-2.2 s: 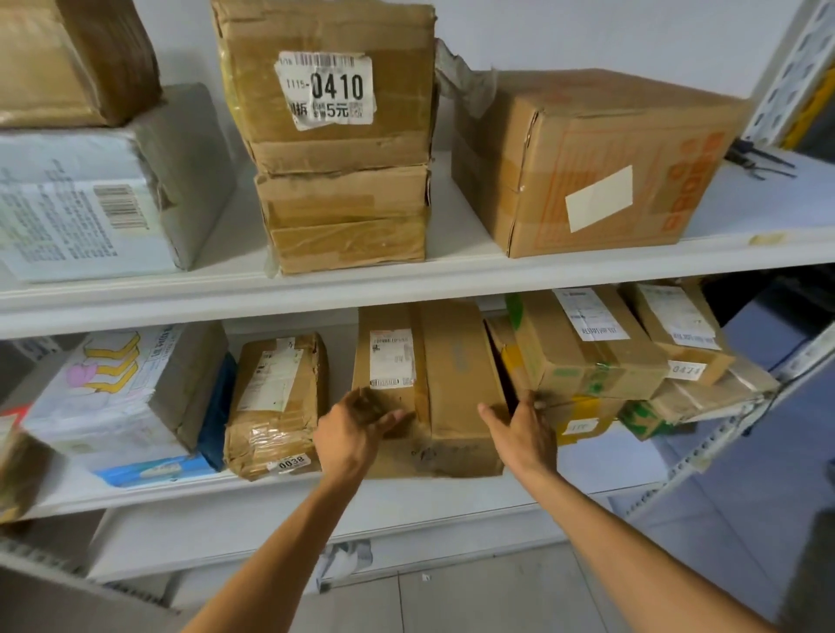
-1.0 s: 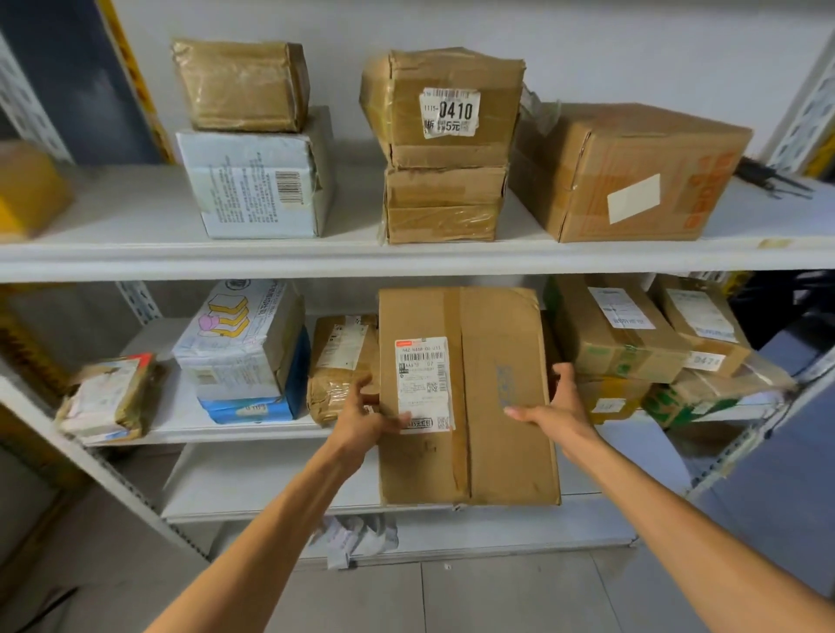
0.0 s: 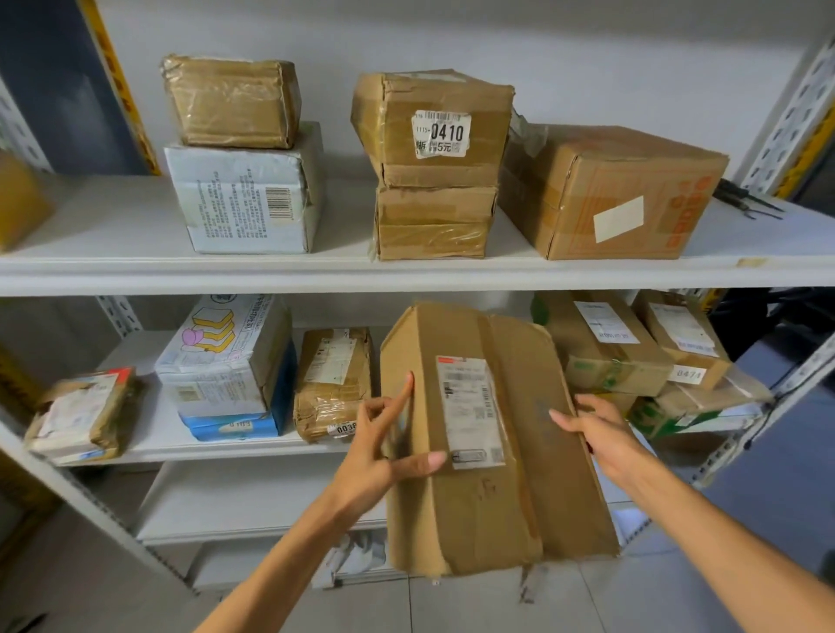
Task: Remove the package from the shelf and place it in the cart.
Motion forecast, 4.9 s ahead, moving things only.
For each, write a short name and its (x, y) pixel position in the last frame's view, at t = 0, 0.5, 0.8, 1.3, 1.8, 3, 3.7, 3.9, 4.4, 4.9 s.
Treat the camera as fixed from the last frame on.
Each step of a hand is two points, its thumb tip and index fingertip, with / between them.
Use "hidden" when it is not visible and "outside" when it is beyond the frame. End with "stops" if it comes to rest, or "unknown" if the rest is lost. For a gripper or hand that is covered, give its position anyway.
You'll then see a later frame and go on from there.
large cardboard box with handwriting: (493, 441) (480, 444) (492, 404) (494, 402) (476, 410) (439, 380) stops
left hand: (447, 455)/(413, 369) (371, 395)/(402, 404) (356, 358)/(400, 374) (384, 346)/(408, 394) (407, 421)/(390, 377) (379, 407)/(380, 374) (448, 406)/(442, 380) (491, 404)/(485, 372) (541, 399)/(538, 384) (621, 374)/(606, 351)
right hand: (549, 410)/(558, 397) (565, 373)/(552, 359) (603, 335)/(555, 364) (584, 330)/(551, 352) (550, 404)/(541, 362) (490, 406)/(498, 371) (532, 431)/(532, 386) (598, 442)/(591, 401) (689, 422)/(691, 398) (662, 375)/(664, 373)

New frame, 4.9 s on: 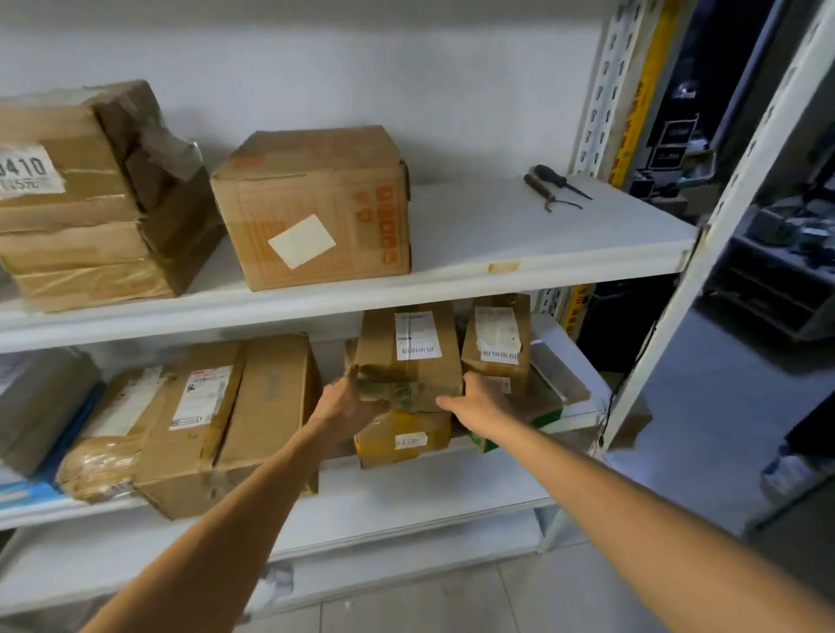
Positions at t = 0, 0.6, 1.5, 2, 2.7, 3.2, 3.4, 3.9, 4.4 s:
cardboard box with green-printed tape: (408, 355) (410, 381) (381, 437) (383, 452) (396, 436) (530, 593) outside hidden hidden
left hand: (387, 400)/(381, 374) (396, 428)/(356, 395) (333, 516)/(315, 470) (326, 509)/(304, 481) (333, 487)/(320, 455) (429, 586)/(437, 551) outside unknown
right hand: (434, 396)/(448, 391) (439, 427)/(457, 392) (419, 491)/(435, 440) (420, 490)/(440, 455) (429, 500)/(452, 416) outside outside unknown

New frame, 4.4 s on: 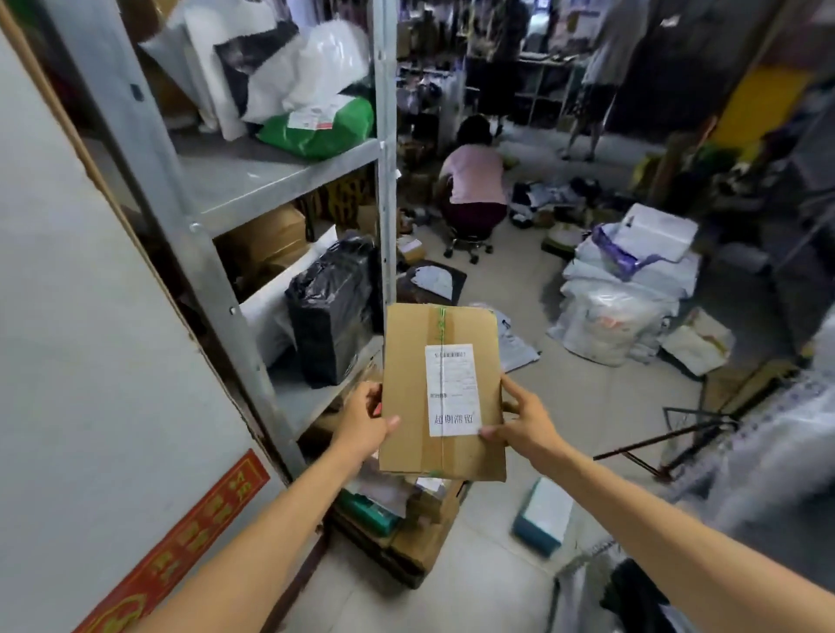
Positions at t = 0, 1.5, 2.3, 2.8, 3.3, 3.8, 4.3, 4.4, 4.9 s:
cardboard box with green-printed tape: (444, 392) (432, 374) (439, 363) (436, 368) (436, 368) hidden hidden hidden hidden
left hand: (399, 416)/(389, 392) (421, 370)/(410, 347) (432, 355)/(425, 336) (430, 314)/(421, 305) (393, 337)/(380, 324) outside unknown
right hand: (481, 434)/(487, 368) (443, 378)/(460, 355) (459, 364)/(467, 357) (476, 324)/(475, 311) (426, 346)/(425, 316) (215, 516)/(189, 465) unknown

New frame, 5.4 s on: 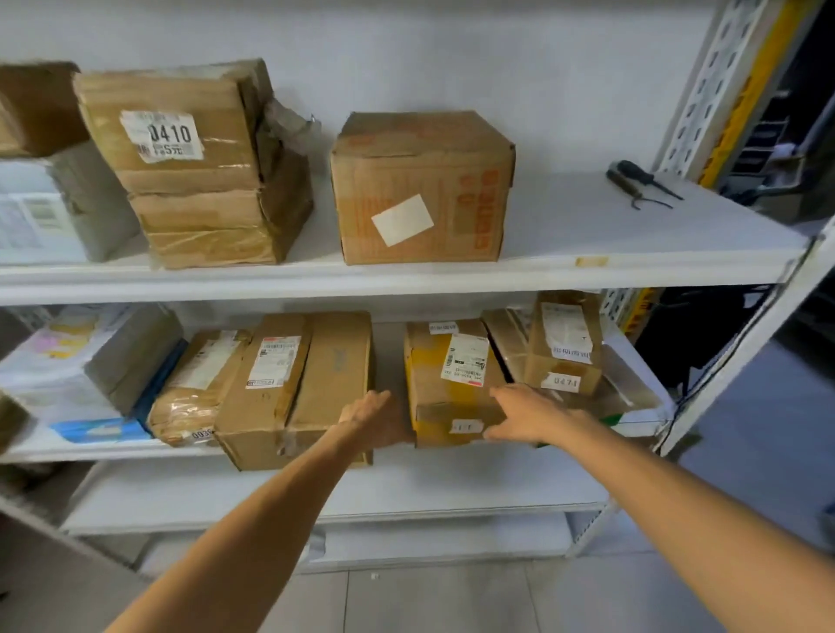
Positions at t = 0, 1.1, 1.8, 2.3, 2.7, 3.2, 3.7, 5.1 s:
cardboard box with yellow tape: (453, 381) (458, 390) (459, 411) (460, 415) (455, 432) (484, 508) outside hidden
left hand: (417, 431)/(401, 422) (436, 409)/(413, 398) (438, 446)/(414, 394) (444, 443)/(429, 387) (430, 457)/(404, 395) (450, 526)/(453, 444) outside unknown
right hand: (482, 432)/(488, 398) (474, 417)/(502, 404) (481, 454)/(509, 396) (480, 459)/(505, 394) (470, 481)/(498, 428) (472, 563)/(545, 523) outside unknown

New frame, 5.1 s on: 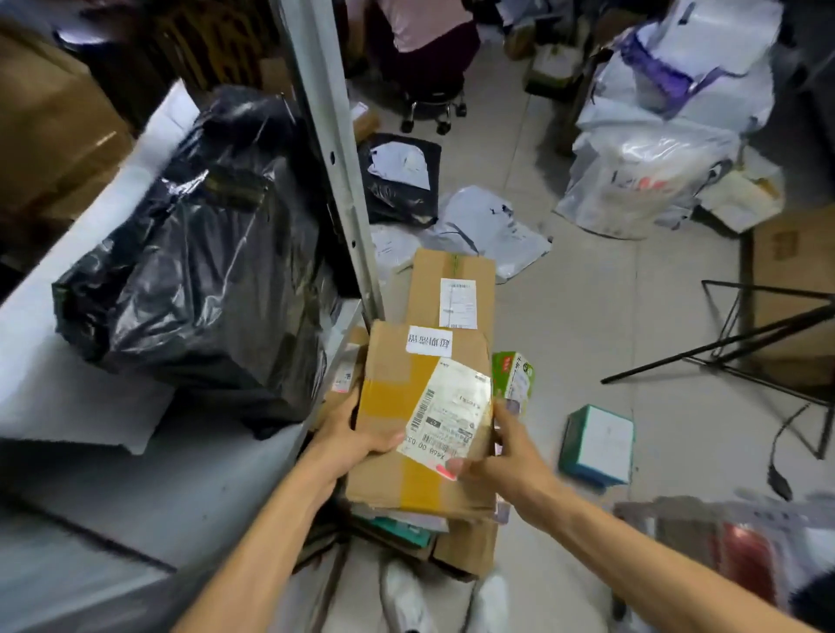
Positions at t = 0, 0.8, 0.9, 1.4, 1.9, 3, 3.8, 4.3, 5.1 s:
cardboard box with yellow tape: (424, 418) (401, 441) (402, 444) (398, 450) (413, 427) (407, 429) (413, 438) (413, 438) hidden
left hand: (409, 435)/(387, 391) (386, 464)/(368, 424) (388, 468)/(371, 427) (379, 472)/(365, 437) (393, 442)/(374, 406) (385, 446)/(352, 412) (394, 433)/(378, 392) unknown
right hand: (446, 471)/(466, 406) (424, 481)/(449, 422) (426, 486)/(453, 424) (420, 483)/(441, 430) (436, 459)/(451, 412) (432, 453)/(454, 422) (494, 419)/(504, 386) outside unknown

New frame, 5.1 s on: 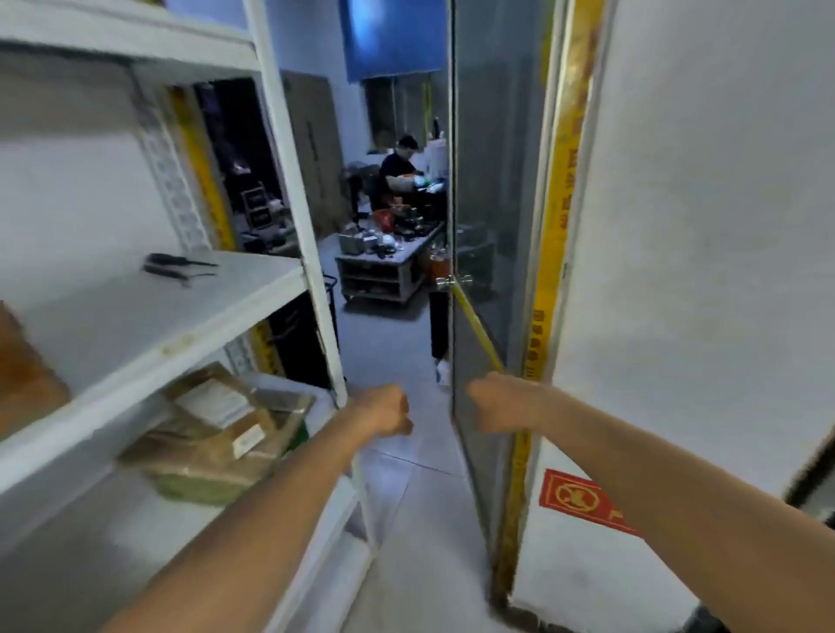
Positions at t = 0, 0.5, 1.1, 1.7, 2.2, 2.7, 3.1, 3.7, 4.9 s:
small narrow cardboard box labelled 0474: (219, 412) (219, 412) (216, 398) (220, 395) (229, 395) (238, 457) (294, 444) (482, 410) outside
left hand: (407, 425)/(400, 416) (194, 515)/(181, 512) (199, 446)/(186, 442) (224, 416)/(189, 430) (245, 444)/(200, 437) (264, 542)/(206, 503) (305, 535)/(254, 485) (466, 482)/(453, 424) outside
right hand: (474, 423)/(486, 416) (267, 476)/(261, 459) (273, 420)/(269, 415) (237, 419)/(229, 390) (261, 439)/(242, 399) (304, 510)/(271, 440) (349, 503)/(315, 426) (497, 486)/(505, 414) outside

